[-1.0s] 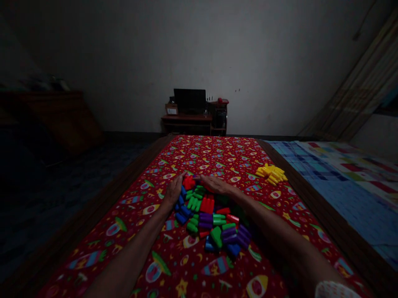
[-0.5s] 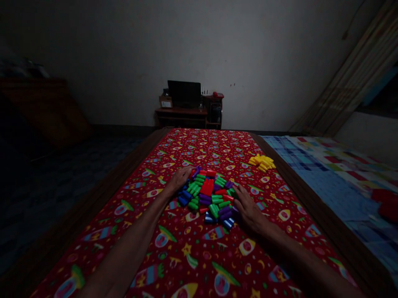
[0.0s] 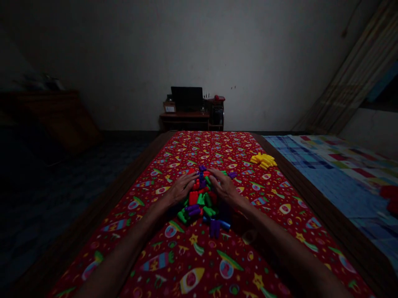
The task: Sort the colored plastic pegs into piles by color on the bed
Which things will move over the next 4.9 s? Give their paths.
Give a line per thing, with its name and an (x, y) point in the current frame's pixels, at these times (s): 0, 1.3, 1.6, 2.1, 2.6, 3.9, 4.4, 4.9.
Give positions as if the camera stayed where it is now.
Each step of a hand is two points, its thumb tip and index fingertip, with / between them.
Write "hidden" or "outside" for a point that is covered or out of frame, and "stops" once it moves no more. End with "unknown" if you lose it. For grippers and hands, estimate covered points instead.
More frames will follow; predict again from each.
small purple peg block: hidden hidden hidden hidden hidden hidden (199, 176) (228, 157)
left hand: (194, 182)/(199, 177) (183, 166)/(186, 168) stops
right hand: (211, 178)/(207, 170) (217, 177)/(211, 168) (233, 164)/(230, 158) (209, 173)/(206, 173) (234, 157)/(234, 159) (214, 161)/(210, 160) (201, 174)/(200, 171) (230, 154)/(229, 153)

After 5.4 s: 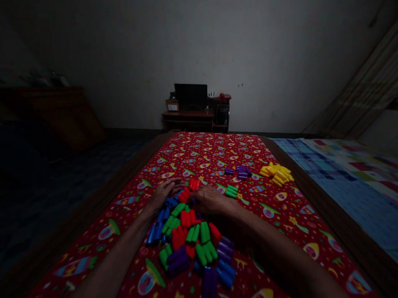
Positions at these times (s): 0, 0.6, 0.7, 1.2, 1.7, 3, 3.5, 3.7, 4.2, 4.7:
purple peg block: (220, 221) (220, 221) (220, 221) (220, 221) hidden (244, 167) (245, 164) stops
small green peg block: hidden (226, 167) (221, 171) (188, 194) (193, 201) stops
left hand: (178, 183)/(181, 181) (177, 183)/(181, 181) (177, 183)/(182, 181) (190, 193)/(191, 194) (188, 190)/(192, 190) stops
right hand: (194, 210)/(190, 205) (230, 169)/(228, 170) (225, 173)/(223, 174) (213, 176)/(209, 177) (221, 194)/(225, 196) (244, 164)/(242, 162) (200, 221)/(200, 221) (213, 192)/(207, 190) (241, 167)/(237, 169) (229, 266)/(214, 240)

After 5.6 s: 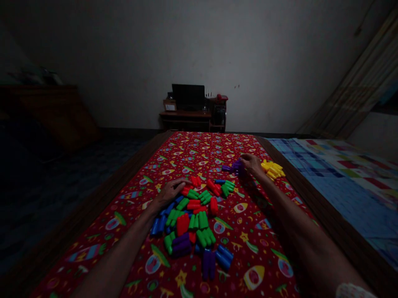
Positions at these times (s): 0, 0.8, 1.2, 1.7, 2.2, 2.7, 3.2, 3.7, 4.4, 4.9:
purple peg block: (182, 245) (182, 245) (212, 205) (237, 173) (239, 175) (239, 175) (239, 175) (239, 175) hidden hidden
left hand: (186, 184)/(192, 186) (187, 185)/(192, 186) (187, 185)/(192, 186) (187, 185)/(192, 186) (187, 185)/(191, 185) (187, 185)/(192, 186) (192, 191)/(193, 191) (189, 189)/(192, 188) stops
right hand: (242, 159)/(239, 158) (206, 217)/(199, 217) (177, 275)/(173, 267) (236, 172)/(232, 164) (212, 202)/(210, 203) (210, 207)/(209, 201) (205, 187)/(200, 185) (244, 167)/(243, 172) (231, 175)/(236, 162) (228, 167)/(230, 157)

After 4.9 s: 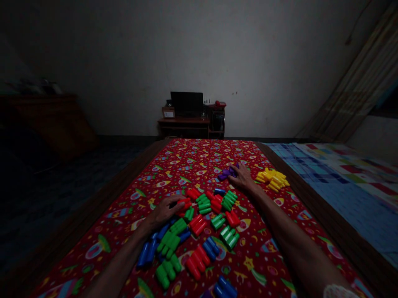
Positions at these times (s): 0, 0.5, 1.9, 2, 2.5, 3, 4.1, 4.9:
purple peg block: outside outside outside outside (205, 287) outside hidden hidden
small blue peg block: (220, 192) (220, 192) (220, 192) (220, 192) (220, 192) (220, 192) (220, 192) (281, 197)
left hand: (186, 203)/(189, 203) (185, 203)/(189, 204) (181, 199)/(188, 189) (177, 196)/(184, 186) (165, 225)/(175, 209) (196, 248)/(194, 218) (178, 209)/(183, 199) (178, 209)/(179, 196)
right hand: (228, 177)/(230, 166) (222, 174)/(222, 170) (202, 226)/(196, 225) (212, 233)/(203, 227) outside/(203, 281) outside (227, 187)/(222, 181) (284, 198)/(278, 193)

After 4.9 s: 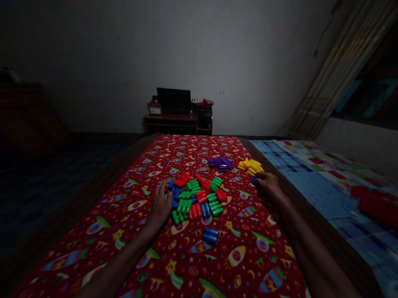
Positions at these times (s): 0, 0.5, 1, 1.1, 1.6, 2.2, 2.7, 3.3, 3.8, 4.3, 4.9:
blue peg block: (210, 236) (210, 236) (210, 236) (210, 236) (210, 236) (210, 236) (210, 236) (210, 236) (210, 236) (212, 229) (239, 175)
small blue peg block: (255, 179) (262, 184) (262, 184) (262, 184) hidden hidden hidden hidden hidden hidden hidden
blue peg block: (205, 210) (205, 210) (205, 210) (205, 210) (259, 183) (265, 190) (265, 190) hidden hidden hidden hidden
blue peg block: hidden hidden hidden hidden hidden (200, 196) (215, 197) (258, 189) hidden hidden hidden
blue peg block: hidden hidden hidden hidden hidden (193, 204) (198, 207) (200, 207) (233, 188) (255, 188) (253, 187)
left hand: (170, 192)/(170, 183) (176, 194)/(178, 190) (190, 202)/(189, 197) (186, 200)/(186, 197) (179, 201)/(176, 197) (192, 198)/(190, 198) (200, 200)/(198, 205) (202, 200)/(201, 198) (217, 221)/(216, 213) (215, 222)/(214, 217) (196, 198)/(195, 196)
right hand: (258, 180)/(254, 177) (219, 194)/(215, 191) (203, 219)/(202, 208) (204, 216)/(203, 208) (256, 177)/(254, 177) (217, 195)/(212, 187) (218, 201)/(222, 204) (249, 176)/(254, 179) (235, 183)/(231, 185) (253, 174)/(251, 177) (238, 178)/(237, 175)

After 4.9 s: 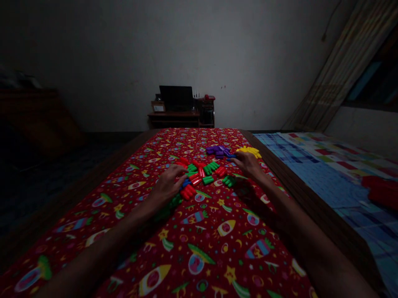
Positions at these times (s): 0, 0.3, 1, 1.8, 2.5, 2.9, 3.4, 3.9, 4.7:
blue peg block: hidden (180, 187) (180, 187) (186, 187) (213, 164) hidden hidden hidden hidden
blue peg block: hidden hidden hidden hidden (157, 194) (160, 196) (184, 180) (223, 158) (247, 170)
left hand: (187, 176)/(188, 176) (178, 180)/(178, 182) (179, 182)/(180, 181) (186, 183)/(187, 175) (191, 187)/(192, 181) (167, 194)/(170, 188) (185, 178)/(183, 173) (189, 176)/(190, 172) (177, 175)/(177, 172)
right hand: (230, 160)/(231, 159) (248, 160)/(252, 163) (236, 154)/(239, 160) (191, 200)/(188, 188) (219, 162)/(218, 160) unknown

